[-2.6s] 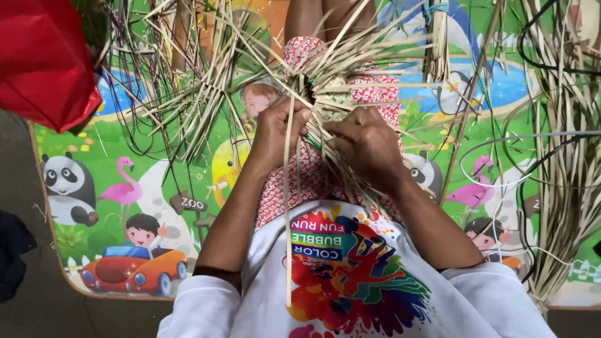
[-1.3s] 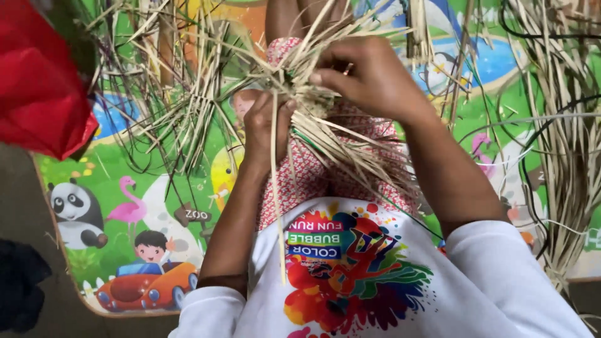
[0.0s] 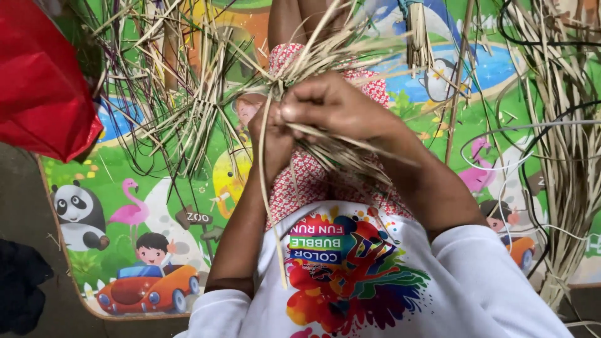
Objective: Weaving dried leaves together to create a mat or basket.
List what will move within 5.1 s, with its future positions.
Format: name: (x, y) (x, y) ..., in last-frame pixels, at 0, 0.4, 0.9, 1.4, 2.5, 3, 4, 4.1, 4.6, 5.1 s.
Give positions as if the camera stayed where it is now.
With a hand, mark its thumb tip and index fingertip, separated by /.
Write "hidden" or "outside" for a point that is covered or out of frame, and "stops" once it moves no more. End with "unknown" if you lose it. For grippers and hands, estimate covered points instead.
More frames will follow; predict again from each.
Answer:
left hand: (297, 117)/(293, 119) (293, 105)/(294, 116) (293, 107)/(294, 117) (204, 59)/(205, 61) (289, 112)/(286, 109) (287, 118)/(294, 117) (287, 120)/(289, 120) (293, 118)/(293, 118) (297, 101)/(295, 113) (303, 102)/(302, 111)
right hand: (284, 114)/(285, 125) (307, 101)/(319, 102) (299, 127)/(315, 130) (297, 122)/(313, 126) (297, 122)/(315, 123) (298, 122)/(314, 124) (301, 122)/(319, 121) (303, 122)/(319, 122) (304, 125)/(311, 110) (297, 92)/(305, 94)

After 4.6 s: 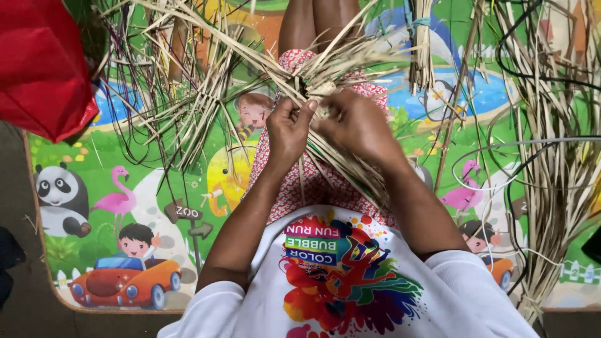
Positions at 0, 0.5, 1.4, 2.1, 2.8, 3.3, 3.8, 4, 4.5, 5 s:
left hand: (312, 104)/(308, 116) (317, 106)/(314, 115) (304, 118)/(301, 103) (291, 121)/(291, 119) (310, 102)/(311, 110) (305, 112)/(309, 111) (306, 112)/(310, 110) (292, 102)/(301, 100) (304, 101)/(307, 100) (315, 103)/(317, 102)
right hand: (318, 128)/(326, 115) (315, 96)/(321, 98) (303, 139)/(331, 74) (297, 142)/(330, 89) (318, 108)/(316, 87) (315, 66)/(324, 77) (310, 74)/(313, 79) (302, 141)/(310, 139) (322, 125)/(317, 123) (320, 94)/(322, 105)

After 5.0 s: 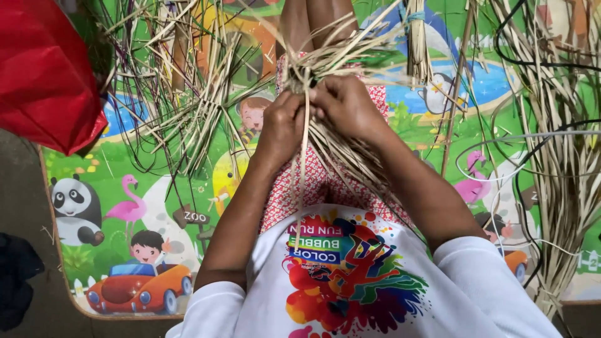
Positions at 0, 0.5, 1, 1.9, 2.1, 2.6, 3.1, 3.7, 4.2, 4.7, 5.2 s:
left hand: (310, 105)/(311, 103) (310, 107)/(312, 113) (298, 102)/(299, 107) (303, 104)/(304, 93) (298, 101)/(295, 121) (309, 97)/(301, 107) (234, 66)/(228, 53) (292, 105)/(289, 109) (301, 103)/(294, 99) (298, 111)/(302, 107) (303, 105)/(292, 100)
right hand: (313, 95)/(316, 107) (306, 104)/(306, 108) (317, 137)/(321, 137) (315, 86)/(306, 96) (316, 105)/(323, 105) (308, 118)/(321, 121) (307, 115)/(317, 119) (309, 117)/(321, 116) (306, 116)/(320, 116) (313, 114)/(321, 116) (308, 119)/(315, 118)

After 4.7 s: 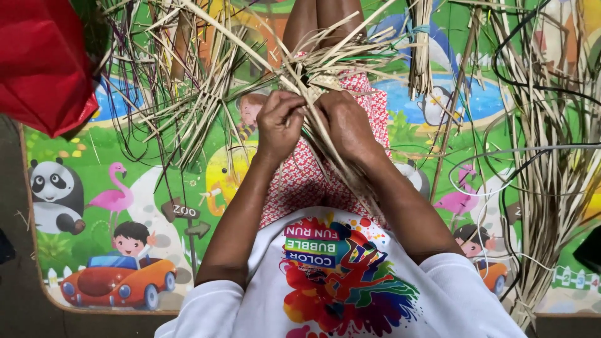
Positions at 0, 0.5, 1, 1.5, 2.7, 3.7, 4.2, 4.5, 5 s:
partly woven dried leaf basket: (319, 88) (318, 90) (313, 91) (321, 91) (318, 90) (313, 95) stops
left hand: (301, 106)/(305, 103) (305, 101)/(293, 95) (301, 90)/(296, 101) (324, 105)/(315, 109) (322, 104)/(304, 101) (298, 95)/(295, 82) (292, 104)/(288, 107) (271, 71)/(272, 66) (290, 10)/(300, 19)
right hand: (314, 111)/(322, 114) (310, 116)/(317, 115) (338, 166)/(347, 165) (333, 82)/(337, 85) (310, 129)/(328, 66) (302, 127)/(330, 75) (298, 125)/(330, 75) (302, 127)/(332, 77) (303, 130)/(331, 80)

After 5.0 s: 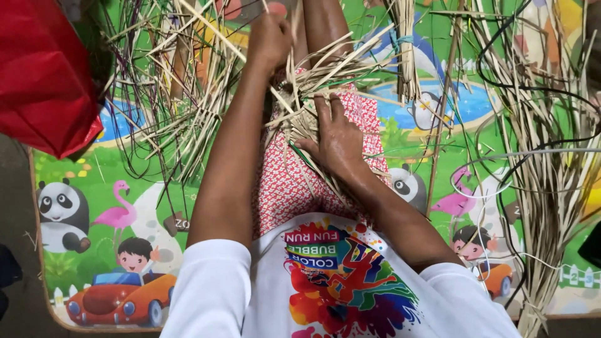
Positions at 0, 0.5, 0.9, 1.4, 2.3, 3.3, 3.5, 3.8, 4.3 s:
left hand: (282, 32)/(291, 40) (282, 107)/(277, 112) (305, 113)/(297, 117) (303, 118)/(301, 109) (297, 123)/(294, 122) (297, 118)/(302, 114) stops
right hand: (297, 142)/(321, 94) (294, 141)/(319, 92) (296, 121)/(314, 89) (308, 86)/(303, 90) (308, 104)/(302, 108) (310, 128)/(314, 124) (312, 125)/(320, 124) (315, 122)/(325, 124) (314, 133)/(318, 139)

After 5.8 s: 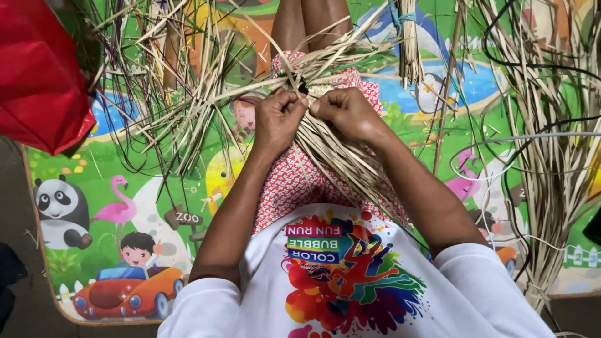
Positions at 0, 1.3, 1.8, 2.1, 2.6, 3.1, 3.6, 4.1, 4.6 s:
partly woven dried leaf basket: (316, 98) (318, 98) (318, 102) (314, 101) (313, 100) (313, 101) (309, 100) (302, 106) (305, 105)
left hand: (306, 104)/(304, 107) (308, 103)/(302, 113) (313, 103)/(303, 118) (309, 105)/(311, 105) (314, 103)/(307, 117) (309, 101)/(305, 112) (299, 99)/(297, 109) (282, 102)/(287, 93) (296, 113)/(294, 112)
right hand: (316, 116)/(317, 120) (327, 108)/(326, 111) (313, 77)/(326, 92) (301, 78)/(303, 79) (317, 83)/(327, 92) (315, 77)/(310, 78) (284, 150)/(293, 110) (284, 138)/(315, 80) (293, 117)/(314, 79)

